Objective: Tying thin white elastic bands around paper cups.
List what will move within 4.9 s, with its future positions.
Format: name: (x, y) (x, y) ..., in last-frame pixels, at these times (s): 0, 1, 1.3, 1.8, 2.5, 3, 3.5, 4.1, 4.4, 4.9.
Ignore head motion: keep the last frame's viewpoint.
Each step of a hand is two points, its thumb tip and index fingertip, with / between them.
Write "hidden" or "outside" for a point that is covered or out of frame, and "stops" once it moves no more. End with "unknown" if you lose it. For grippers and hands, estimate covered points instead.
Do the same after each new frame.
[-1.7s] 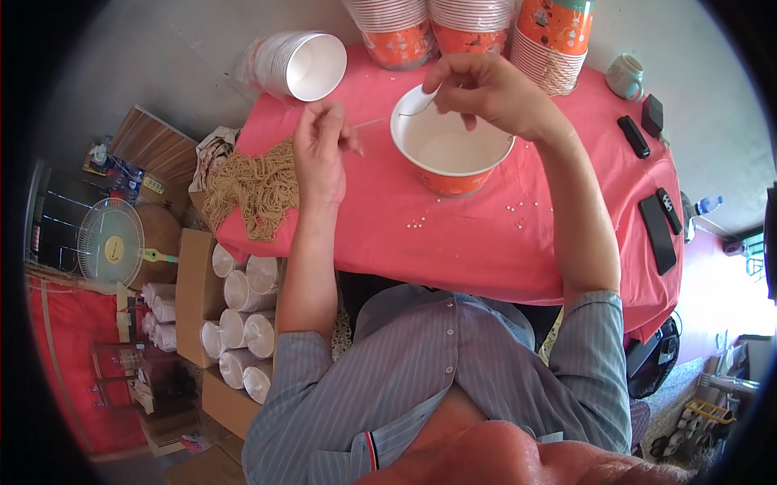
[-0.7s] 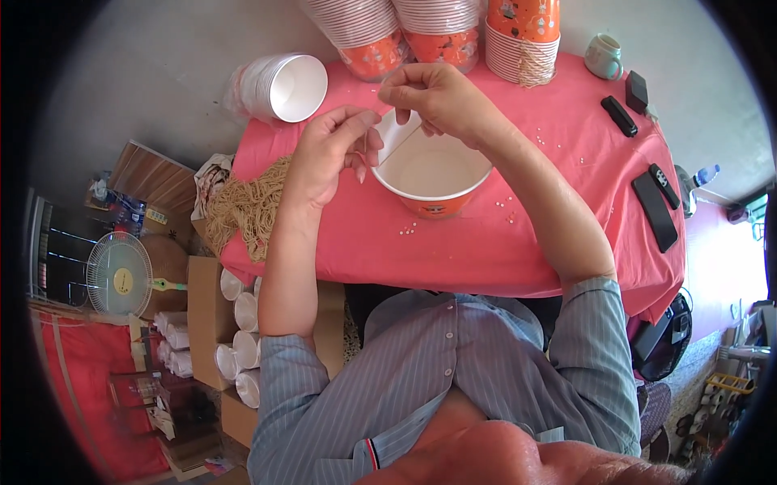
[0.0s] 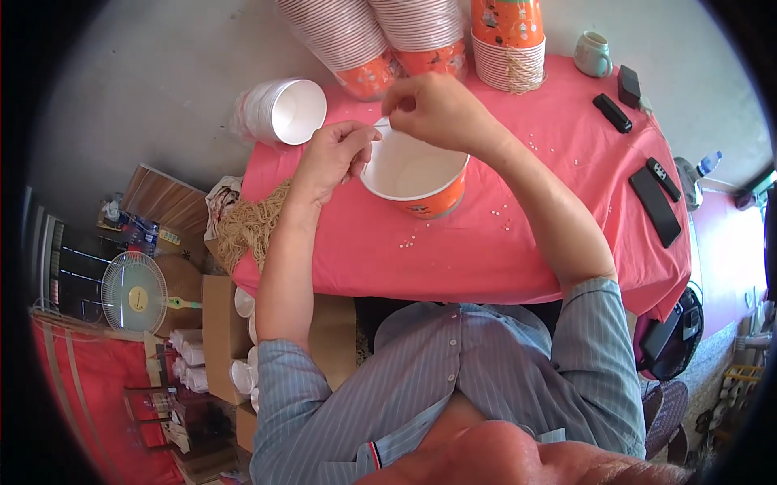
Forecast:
orange paper cup: (416, 167) (406, 148) (413, 165) (417, 165) (417, 159) (416, 165) stops
thin beige string: (384, 124) (394, 120) (363, 162) (386, 145) (386, 145) (393, 144) (401, 147) (392, 151) stops
left hand: (373, 133)/(380, 142) (364, 132)/(368, 137) (364, 129)/(373, 134) (370, 135)/(378, 140) (365, 127)/(377, 137) (376, 141)/(386, 149) (386, 152)/(385, 153) (384, 154)/(386, 157) (385, 156)/(385, 157) (382, 152)/(380, 154)
right hand: (399, 116)/(392, 107) (422, 87)/(422, 86) (382, 143)/(379, 139) (374, 124)/(372, 121) (394, 130)/(391, 129) (392, 119)/(389, 119) (397, 133)/(396, 134) (401, 147)/(398, 144) stops

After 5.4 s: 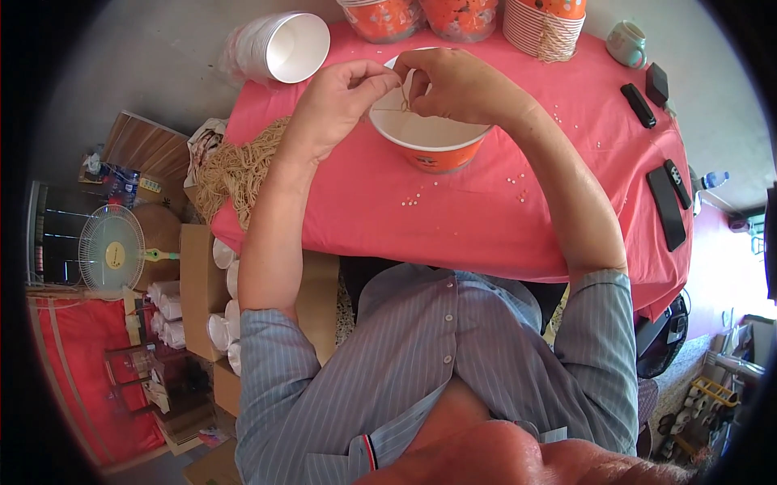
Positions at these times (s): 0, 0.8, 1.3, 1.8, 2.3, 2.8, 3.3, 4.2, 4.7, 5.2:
orange paper cup: (432, 124) (434, 126) (437, 116) (442, 112) (420, 106) (439, 104) (445, 108) (453, 118) (453, 116) (439, 104)
thin beige string: (403, 103) (404, 112) (405, 112) (392, 104) (386, 72) (403, 54) (406, 62) (429, 83) (483, 82) (440, 42)
left hand: (394, 82)/(400, 85) (384, 74)/(396, 73) (364, 81)/(376, 76) (356, 105)/(363, 88) (351, 107)/(358, 92) (401, 65)/(395, 51) (403, 70)/(397, 64) (411, 79)/(411, 58) (424, 69)/(419, 53) (375, 78)/(375, 77)
right hand: (424, 99)/(407, 80) (423, 109)/(407, 99) (429, 110)/(412, 102) (431, 105)/(432, 99) (422, 52)/(429, 64) (417, 47)/(418, 60) (413, 53)/(414, 61) (421, 49)/(399, 36) (432, 45)/(409, 37) outside

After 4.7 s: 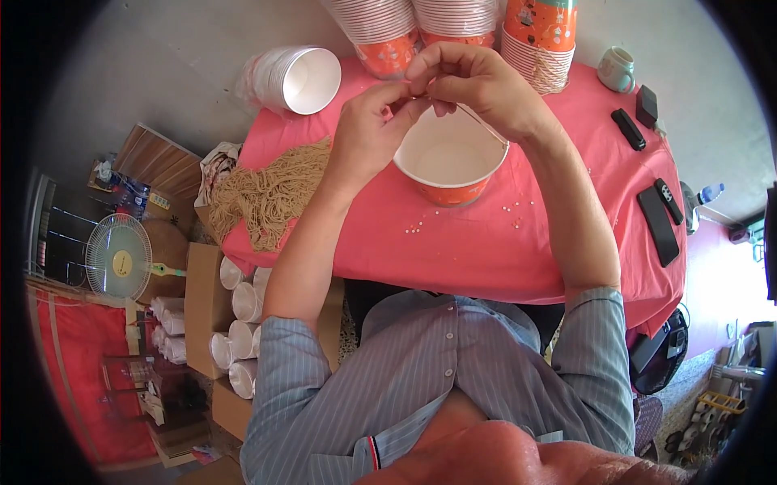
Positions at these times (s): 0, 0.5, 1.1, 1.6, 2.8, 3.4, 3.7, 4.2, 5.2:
orange paper cup: (450, 150) (438, 139) (459, 156) (457, 157) (452, 161) (453, 159) (451, 156) (424, 122) (405, 103)
thin beige string: (476, 119) (438, 83) (395, 128) (391, 126) (398, 123) (401, 134) (398, 133) (426, 117) (417, 106)
left hand: (425, 108)/(421, 93) (382, 115)/(382, 114) (391, 121)/(396, 117) (386, 121)/(389, 115) (394, 133)/(393, 125) (393, 139)/(401, 134) (390, 141)/(398, 135) (384, 146)/(379, 143) (379, 120)/(375, 114)
right hand: (431, 87)/(412, 80) (476, 43)/(461, 43) (403, 140)/(413, 134) (403, 114)/(408, 113) (404, 103)/(402, 112) (400, 113)/(394, 115) (397, 115)/(387, 114) (452, 64)/(441, 67) (456, 79)/(449, 78)

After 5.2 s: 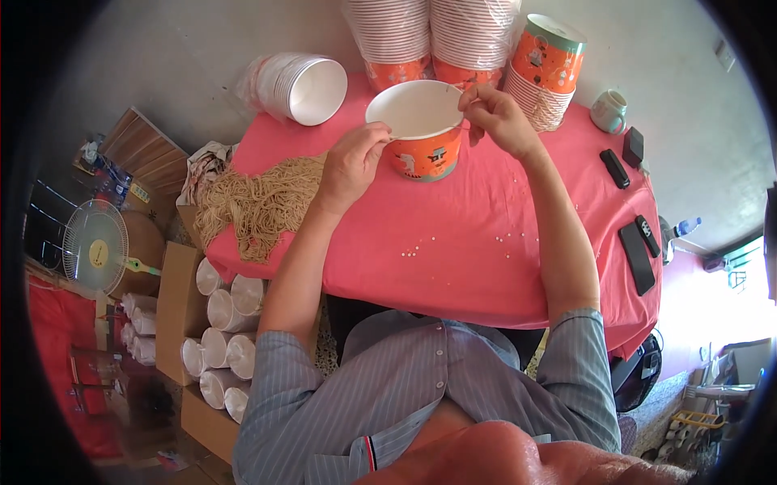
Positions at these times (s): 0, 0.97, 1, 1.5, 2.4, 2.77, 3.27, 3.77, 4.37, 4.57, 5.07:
orange paper cup: (416, 129) (413, 120) (414, 120) (579, 22) (555, 40) (552, 51) (554, 57) (525, 60) (548, 56) stops
thin beige string: (427, 133) (410, 89) (413, 88) (568, 44) hidden hidden hidden hidden hidden hidden hidden
left hand: (389, 142)/(387, 136) (356, 95)/(360, 91) (355, 97)/(358, 92) (387, 117)/(387, 111) (383, 120)/(386, 110) (383, 120)/(386, 109) (385, 121)/(388, 109) (368, 131)/(372, 120) (285, 105)/(283, 101) (291, 107)/(290, 104) (288, 121)/(281, 114)
right hand: (467, 112)/(460, 109) (438, 146)/(427, 113) (440, 141)/(431, 110) (627, 21)/(625, 16) (590, 17)/(589, 26) (585, 28)/(586, 37) (590, 33)/(589, 40) (530, 17)/(543, 8) (547, 5)/outside (413, 52)/(412, 43) (285, 112)/(295, 117)

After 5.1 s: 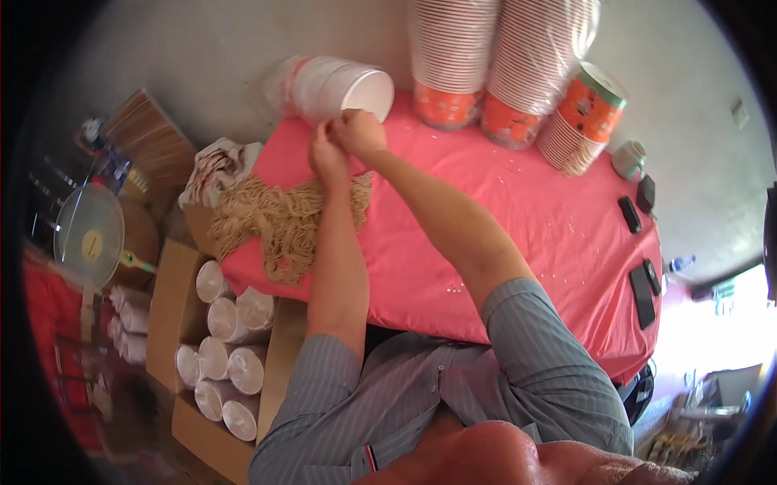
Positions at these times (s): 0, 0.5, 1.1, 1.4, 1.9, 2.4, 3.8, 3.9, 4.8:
orange paper cup: (365, 97) (422, 145) (491, 179) (489, 178) (487, 175) (491, 176) (475, 170) (468, 172) (464, 185)
thin beige string: hidden hidden hidden hidden (343, 152) (428, 187) (534, 210) (532, 208) (489, 184)
left hand: (335, 128)/(328, 119) (322, 119)/(315, 115) (316, 182)/(315, 178) (330, 176)/(324, 173) (337, 149)/(337, 150) (416, 187)/(410, 184) (478, 192)/(470, 189) (467, 194)/(460, 192) (458, 212)/(453, 202)
right hand: (336, 120)/(343, 125) (425, 168)/(429, 167) (488, 201)/(485, 194) (492, 202)/(489, 198) (496, 199)/(495, 193) (434, 219)/(414, 224) (549, 173)/(545, 164) (543, 170)/(539, 161) (499, 192)/(499, 186)

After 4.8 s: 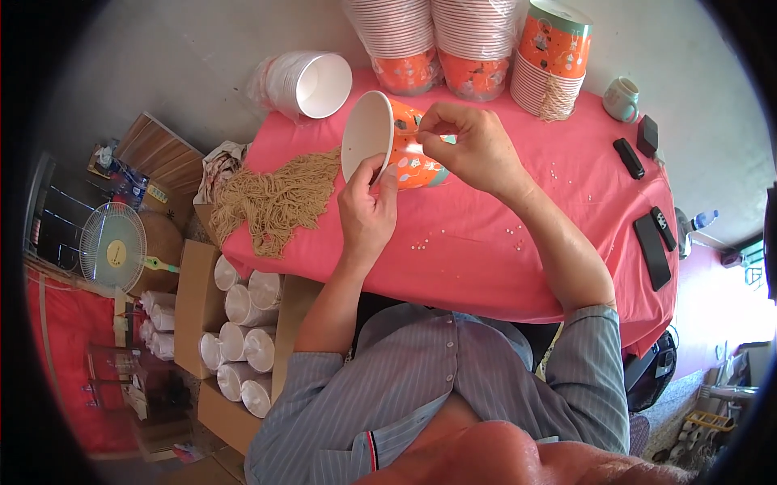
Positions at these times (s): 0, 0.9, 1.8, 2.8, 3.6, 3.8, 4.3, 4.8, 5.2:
orange paper cup: (391, 141) (380, 137) (377, 143) (376, 145) (383, 130) (379, 124) (370, 117) (359, 117) (354, 119)
thin beige string: (413, 133) (446, 182) (463, 176) (464, 177) (447, 109) (454, 120) stops
left hand: (393, 169)/(390, 160) (413, 150)/(411, 137) (416, 133)/(417, 126) (416, 124)/(414, 123) (426, 79)/(429, 57) (434, 90)/(440, 70) (445, 109)/(442, 105) (438, 120)/(434, 118) (427, 114)/(421, 116)
right hand: (424, 139)/(426, 133) (431, 132)/(431, 129) (432, 130)/(430, 133) (432, 130)/(428, 132) (458, 88)/(442, 103) (462, 88)/(444, 99) (461, 92)/(445, 102) (469, 116)/(472, 123) (483, 121)/(491, 130)

